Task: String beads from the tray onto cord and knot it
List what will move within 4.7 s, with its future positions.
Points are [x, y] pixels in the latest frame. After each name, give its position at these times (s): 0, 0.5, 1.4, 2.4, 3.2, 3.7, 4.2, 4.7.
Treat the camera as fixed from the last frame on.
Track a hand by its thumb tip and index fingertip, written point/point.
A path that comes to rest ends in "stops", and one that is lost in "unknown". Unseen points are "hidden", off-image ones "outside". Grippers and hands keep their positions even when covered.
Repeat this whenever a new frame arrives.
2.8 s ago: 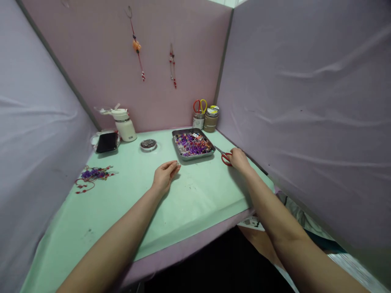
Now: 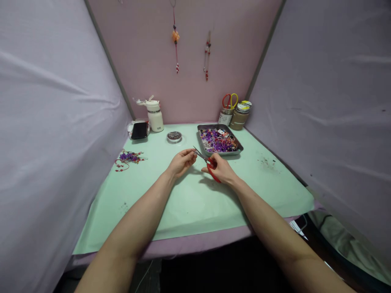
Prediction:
red-handled scissors: [209, 165] [209, 164] [255, 154] [259, 157] stops
thin orange-red cord: hidden hidden hidden hidden [229, 130] [286, 83] [254, 109] [227, 131]
left hand: [194, 152]/[195, 150] [198, 155]/[197, 155] [202, 159]/[201, 158] [189, 152]/[186, 149] [226, 130]/[226, 126] [229, 135]/[230, 139] [232, 132]/[233, 132] [235, 140]/[240, 143]
right hand: [204, 168]/[212, 163] [204, 168]/[213, 165] [257, 156]/[259, 154] [231, 137]/[229, 139] [233, 127]/[232, 129] [291, 80]/[286, 80] [309, 72]/[296, 78] [222, 117]/[223, 118]

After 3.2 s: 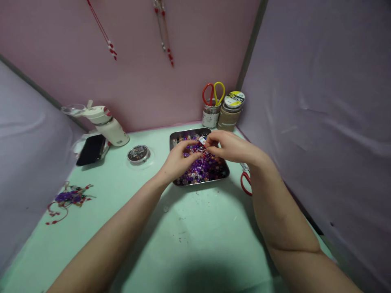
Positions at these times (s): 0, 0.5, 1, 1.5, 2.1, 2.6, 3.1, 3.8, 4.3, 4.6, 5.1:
thin orange-red cord: [205, 152] [316, 88] [229, 153] [181, 189] [150, 257] [135, 229] [140, 229] [123, 216] [105, 230] stops
left hand: [200, 154]/[201, 145] [212, 151]/[213, 156] [211, 153]/[213, 151] [191, 220]/[203, 218] [125, 208]/[128, 205] [109, 194]/[113, 189] [119, 199]/[115, 194] [169, 244]/[169, 247] [152, 221]/[154, 224] [152, 222]/[154, 224] [154, 221]/[156, 219]
right hand: [210, 148]/[209, 151] [331, 78]/[318, 82] unknown

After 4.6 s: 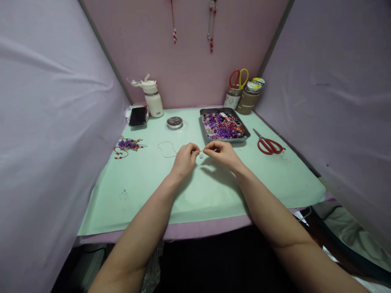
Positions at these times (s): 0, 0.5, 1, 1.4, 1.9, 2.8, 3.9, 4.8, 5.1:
thin orange-red cord: [166, 151] [167, 151] [167, 152] [166, 152] [166, 152] [206, 143] [203, 153] stops
left hand: [198, 151]/[199, 153] [200, 150]/[199, 151] [201, 151]/[200, 153] [201, 151]/[200, 153] [201, 152]/[201, 153] [185, 149]/[185, 153] [195, 156]/[197, 159] [202, 152]/[204, 155] [202, 154]/[202, 157]
right hand: [205, 150]/[205, 152] [206, 149]/[206, 152] [206, 148]/[205, 151] [203, 151]/[201, 151] [203, 150]/[203, 153] [252, 126]/[253, 130] [208, 152]/[211, 156] stops

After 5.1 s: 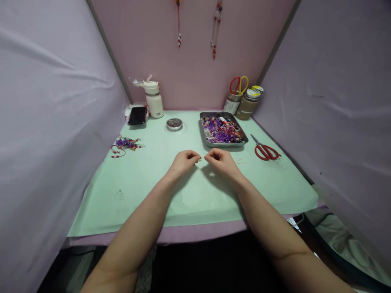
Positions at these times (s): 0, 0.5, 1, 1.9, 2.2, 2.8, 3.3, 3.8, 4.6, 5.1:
right hand: [206, 157]/[209, 161] [206, 159]/[206, 160] [206, 161]/[207, 163] [206, 157]/[207, 159] [205, 156]/[206, 157] [202, 158]/[201, 161] [204, 156]/[201, 157] [205, 157]/[206, 157] stops

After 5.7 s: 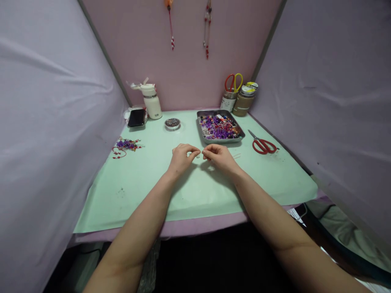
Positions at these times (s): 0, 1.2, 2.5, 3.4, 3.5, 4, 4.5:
right hand: [202, 151]/[204, 154] [199, 157]/[199, 160] [203, 155]/[204, 159] [205, 149]/[205, 151] [205, 149]/[205, 151] [203, 152]/[202, 154] [208, 151]/[204, 149]

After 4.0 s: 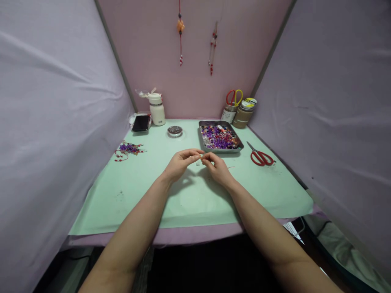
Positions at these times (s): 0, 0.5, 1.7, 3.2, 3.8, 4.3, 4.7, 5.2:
thin orange-red cord: [202, 158] [200, 165] [189, 169] [189, 170] [189, 166] [192, 165] [195, 165] [198, 161]
left hand: [200, 157]/[200, 158] [198, 153]/[198, 155] [191, 151]/[191, 152] [188, 151]/[189, 152] [189, 150]/[189, 154] [194, 153]/[196, 154] [196, 157]/[198, 158] [197, 159]/[200, 161]
right hand: [203, 160]/[203, 162] [208, 160]/[205, 158] [183, 180]/[183, 186] [194, 159]/[191, 158] [191, 160]/[190, 163] [192, 156]/[191, 154] [195, 154]/[192, 157] [198, 149]/[196, 150]

